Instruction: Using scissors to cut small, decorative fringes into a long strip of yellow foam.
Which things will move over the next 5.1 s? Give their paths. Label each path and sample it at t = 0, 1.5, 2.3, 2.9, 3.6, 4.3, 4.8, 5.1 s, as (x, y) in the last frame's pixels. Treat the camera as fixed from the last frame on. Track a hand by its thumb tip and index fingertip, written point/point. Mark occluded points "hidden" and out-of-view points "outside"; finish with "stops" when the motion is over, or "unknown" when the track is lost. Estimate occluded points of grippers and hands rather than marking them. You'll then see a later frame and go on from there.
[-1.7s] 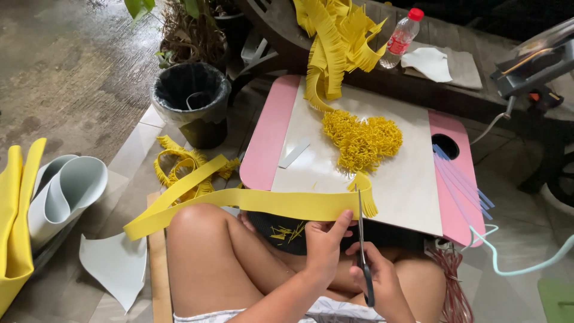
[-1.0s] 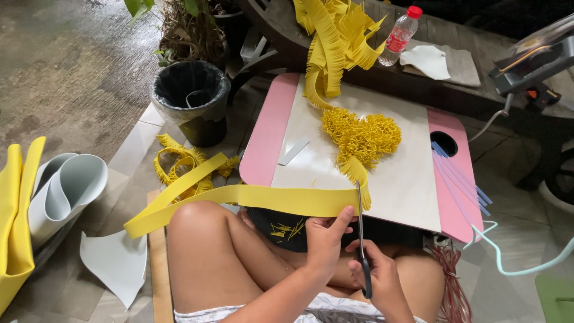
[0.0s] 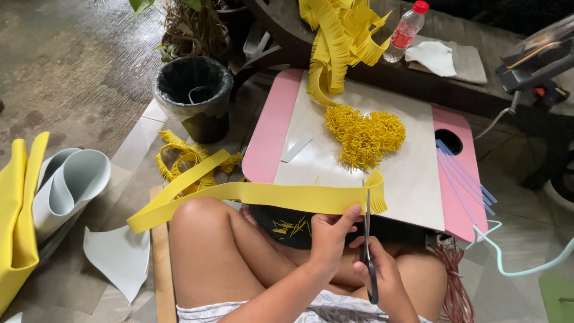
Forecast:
black-handled scissors: (367, 246) (366, 241) (367, 244) (363, 241) (361, 241) (366, 236) (375, 232) (374, 233)
left hand: (356, 210)/(358, 210) (357, 209)/(355, 208) (354, 208)/(358, 209) (353, 207)/(356, 207) (353, 206)/(355, 208) (352, 212)/(354, 213) (364, 220)/(361, 230) (364, 219)/(361, 232)
right hand: (353, 260)/(353, 247) (354, 260)/(353, 250) (359, 261)/(351, 248) (359, 260)/(349, 245) (350, 257)/(350, 243) (363, 258)/(350, 247) (375, 254)/(354, 233) (372, 253)/(354, 233)

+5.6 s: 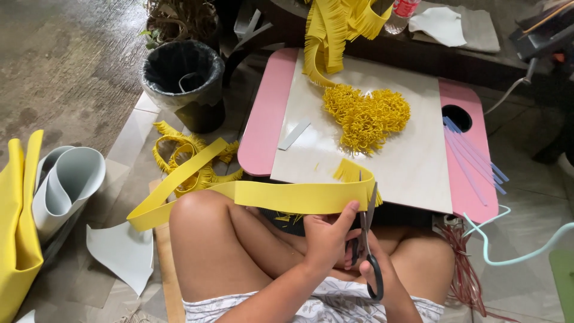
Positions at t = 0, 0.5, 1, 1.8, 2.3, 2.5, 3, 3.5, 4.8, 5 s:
black-handled scissors: (366, 237) (365, 231) (365, 231) (364, 236) (362, 231) (362, 236) (361, 231) (367, 227) stops
left hand: (352, 203)/(352, 205) (353, 205)/(352, 211) (353, 205)/(353, 208) (353, 204)/(352, 206) (351, 203)/(350, 208) (352, 206)/(350, 208) (347, 203)/(349, 204) (355, 209)/(356, 208) (360, 216)/(358, 220) (359, 216)/(358, 219)
right hand: (366, 263)/(345, 235) (353, 253)/(348, 240) (350, 253)/(350, 239) (357, 258)/(348, 236) (355, 255)/(348, 239) (352, 258)/(347, 239) (349, 251)/(347, 240) (354, 252)/(352, 230) (359, 246)/(355, 231) (359, 245)/(355, 229)

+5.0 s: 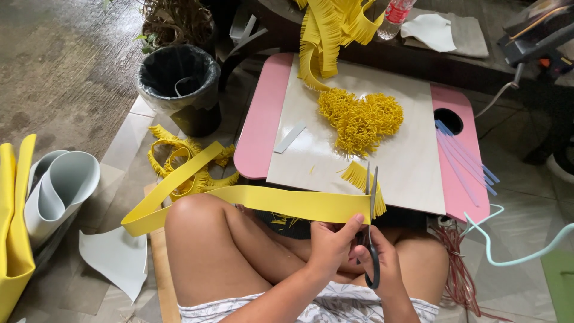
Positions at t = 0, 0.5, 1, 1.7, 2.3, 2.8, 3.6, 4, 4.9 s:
black-handled scissors: (369, 228) (364, 232) (359, 233) stops
left hand: (357, 218)/(356, 222) (347, 209)/(346, 207) (343, 205)/(341, 206) stops
right hand: (356, 247)/(352, 232) (361, 254)/(344, 232) (348, 254)/(342, 237) (350, 260)/(342, 238) (348, 258)/(345, 238) (351, 257)/(346, 241) (349, 260)/(346, 238) (351, 258)/(345, 241) (353, 259)/(344, 235)

